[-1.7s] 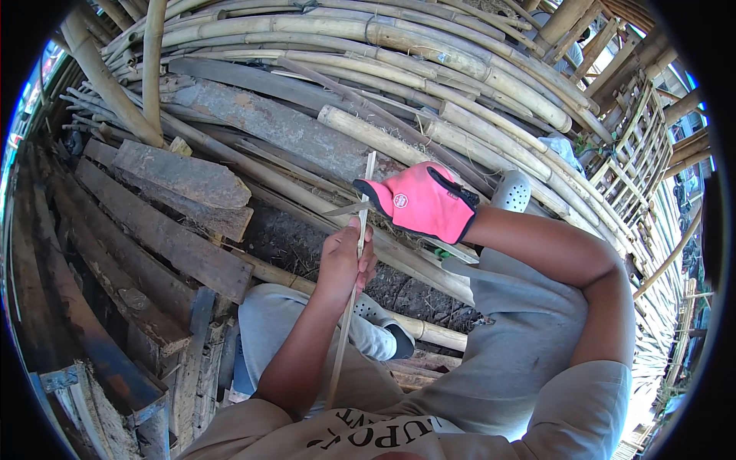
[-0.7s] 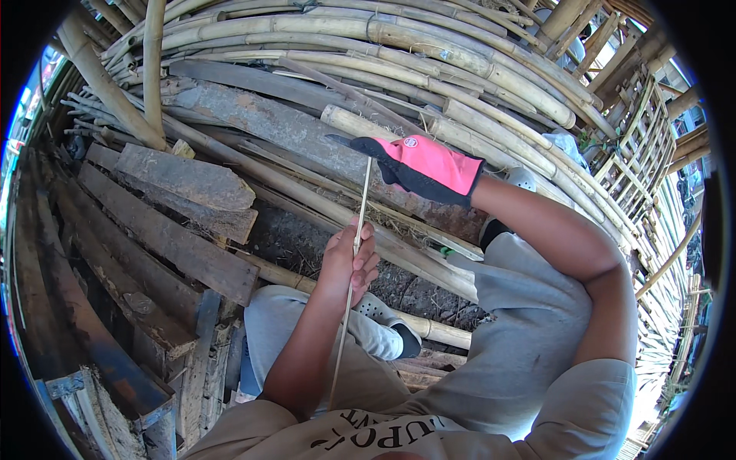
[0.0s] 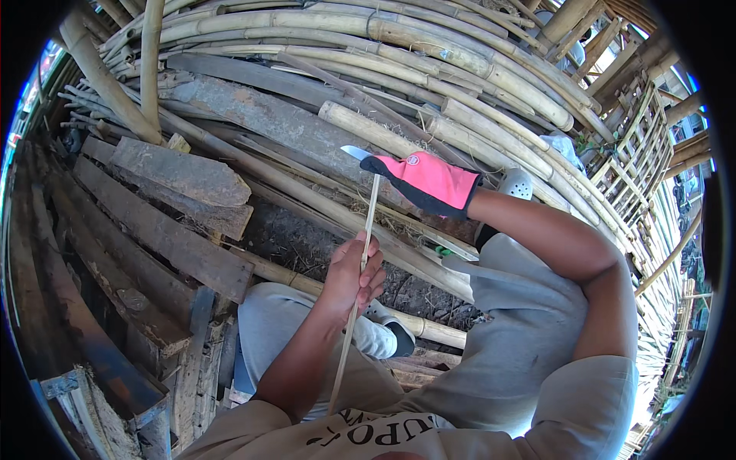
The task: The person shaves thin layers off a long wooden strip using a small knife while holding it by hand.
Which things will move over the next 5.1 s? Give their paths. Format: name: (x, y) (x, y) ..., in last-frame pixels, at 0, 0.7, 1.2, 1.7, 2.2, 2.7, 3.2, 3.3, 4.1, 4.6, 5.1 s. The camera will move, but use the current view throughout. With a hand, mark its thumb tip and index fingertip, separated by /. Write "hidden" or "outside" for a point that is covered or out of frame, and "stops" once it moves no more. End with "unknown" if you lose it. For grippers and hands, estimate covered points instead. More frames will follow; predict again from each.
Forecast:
long thin bamboo strip: (360, 283) (362, 280) (345, 280) (347, 280) (350, 281) (350, 282) (349, 281) (348, 281) (352, 284) (350, 282) (344, 285)
small knife: (370, 160) (377, 172) (335, 196) (335, 182) (346, 165) (355, 161) (347, 168) (348, 168) (337, 206) (336, 211) (330, 220)
left hand: (360, 228)/(372, 247) (361, 231)/(374, 260) (342, 223)/(357, 247) (344, 227)/(357, 250) (349, 227)/(362, 249) (352, 224)/(364, 244) (349, 224)/(361, 242) (349, 225)/(360, 243) (352, 230)/(364, 247) (354, 233)/(360, 243) (348, 228)/(356, 242)
right hand: (394, 174)/(368, 158) (391, 197)/(389, 181) (360, 189)/(377, 192) (372, 187)/(353, 174) (365, 184)/(374, 183) (368, 178)/(387, 183) (355, 185)/(375, 193) (357, 188)/(370, 192) (367, 194)/(375, 189) (361, 202)/(367, 201) (354, 208)/(370, 215)

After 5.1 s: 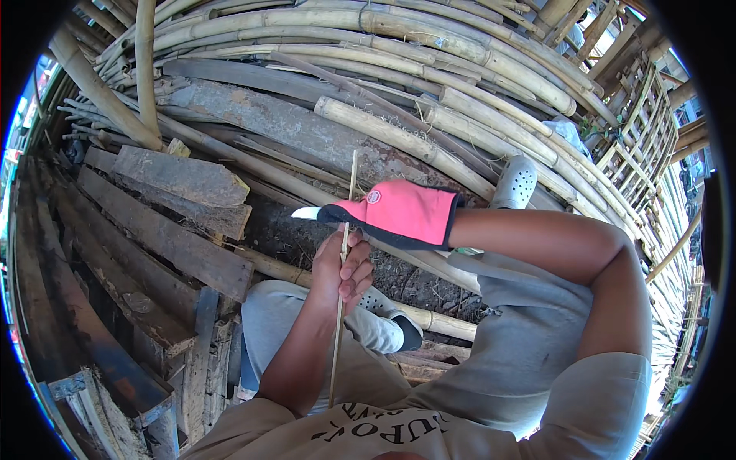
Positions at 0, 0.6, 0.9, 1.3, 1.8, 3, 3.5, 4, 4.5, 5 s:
long thin bamboo strip: (342, 279) (355, 276) (359, 276) (367, 273) (369, 270) (361, 272) (356, 280) (349, 280) (341, 281) (339, 281)
small knife: (325, 214) (351, 179) (367, 127) (388, 100) (386, 104) (389, 132) (380, 178) (373, 164) (372, 156) (357, 179)
left hand: (343, 221)/(351, 236) (352, 214)/(369, 233) (359, 221)/(377, 248) (368, 231)/(383, 259) (366, 228)/(380, 259) (363, 213)/(376, 240) (364, 222)/(372, 241) (356, 224)/(362, 243) (352, 225)/(354, 243) (346, 227)/(349, 244)
right hand: (348, 201)/(366, 207) (364, 193)/(358, 190) (372, 154)/(373, 158) (393, 121)/(389, 128) (406, 130)/(383, 118) (406, 138)/(411, 133) (388, 183)/(397, 179) (385, 173)/(389, 179) (379, 168)/(375, 161) (374, 176)/(381, 174)

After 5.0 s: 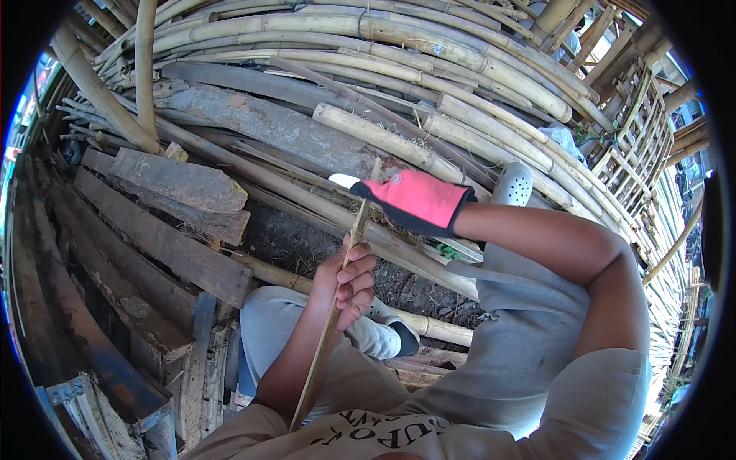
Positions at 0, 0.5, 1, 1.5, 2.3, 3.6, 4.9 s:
long thin bamboo strip: (340, 287) (340, 289) (338, 286) (335, 282) (344, 278) (356, 281) (356, 280)
small knife: (359, 186) (351, 193) (343, 212) (337, 211) (356, 205) (364, 141) (356, 151)
left hand: (348, 234)/(350, 251) (349, 233)/(353, 252) (344, 236)/(348, 250) (341, 235)/(346, 251) (339, 227)/(360, 246) (355, 229)/(379, 238) (347, 236)/(373, 245)
right hand: (376, 184)/(383, 181) (369, 187)/(384, 196) (364, 203)/(373, 197) (350, 212)/(373, 233) (378, 208)/(388, 191) (383, 145)/(377, 143) (378, 151)/(398, 180)

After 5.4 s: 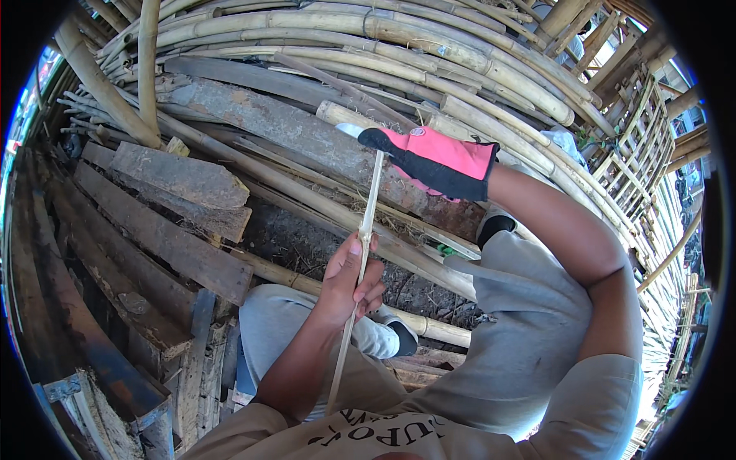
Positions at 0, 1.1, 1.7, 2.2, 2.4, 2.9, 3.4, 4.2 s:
long thin bamboo strip: (359, 279) (349, 276) (340, 275) (336, 274) (334, 274) (330, 274) (327, 274) (355, 274)
small knife: (367, 136) (349, 144) (333, 178) (327, 194) (331, 174) (327, 190) (319, 207) (349, 219)
left hand: (355, 236)/(378, 246) (342, 227)/(364, 236) (333, 228)/(354, 235) (332, 228)/(350, 231) unknown
right hand: (384, 157)/(395, 184) (364, 141)/(381, 143) (358, 156)/(375, 157) (355, 178)/(368, 171) (349, 169)/(376, 178) (354, 181)/(359, 170) (340, 205)/(361, 203) (365, 211)/(383, 200)

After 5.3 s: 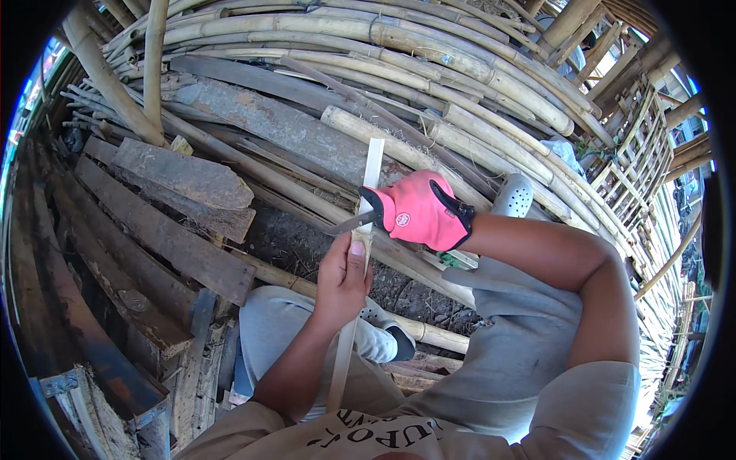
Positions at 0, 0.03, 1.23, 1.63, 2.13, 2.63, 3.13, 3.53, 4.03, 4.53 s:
long thin bamboo strip: (358, 276) (359, 276) (375, 274) (357, 276) (385, 288) (345, 283) (362, 287) (339, 282) (339, 283) (346, 283)
small knife: (363, 219) (365, 217) (401, 130) (362, 195) (448, 118) (350, 209) (445, 119) (344, 200) (424, 128) (351, 222)
left hand: (360, 238)/(372, 243) (360, 237)/(373, 241) (379, 226)/(395, 226) (361, 207)/(376, 224) (387, 240)/(399, 260) (346, 220)/(360, 241) (366, 231)/(380, 254) (340, 218)/(356, 239) (342, 223)/(358, 239) (343, 224)/(358, 243)
right hand: (382, 203)/(379, 194) (381, 202)/(381, 196) (415, 141)/(404, 138) (388, 183)/(385, 179) (442, 93)/(453, 117) (362, 195)/(384, 201) (441, 92)/(454, 114) (359, 184)/(384, 197) (432, 108)/(442, 129) (356, 197)/(386, 208)

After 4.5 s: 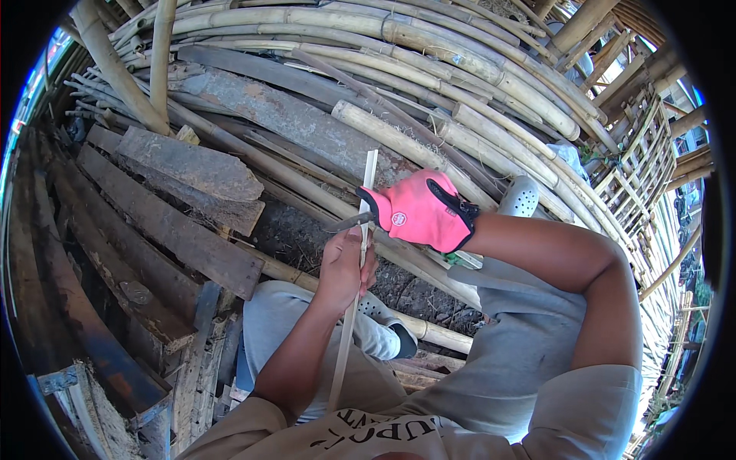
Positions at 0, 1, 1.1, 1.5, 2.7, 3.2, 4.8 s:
small knife: (362, 217) (372, 217) (373, 214) (430, 154) (373, 145) (370, 158) (357, 153)
left hand: (355, 218)/(370, 239) (360, 218)/(375, 238) (361, 218)/(376, 236) (368, 219)/(381, 236) (362, 217)/(374, 234) (366, 231)/(377, 248) (349, 229)/(361, 245)
right hand: (369, 192)/(398, 204) (386, 195)/(406, 203) (387, 188)/(411, 201) (430, 137)/(444, 163) (392, 145)/(385, 151) (397, 170)/(374, 158) (373, 195)/(367, 198)

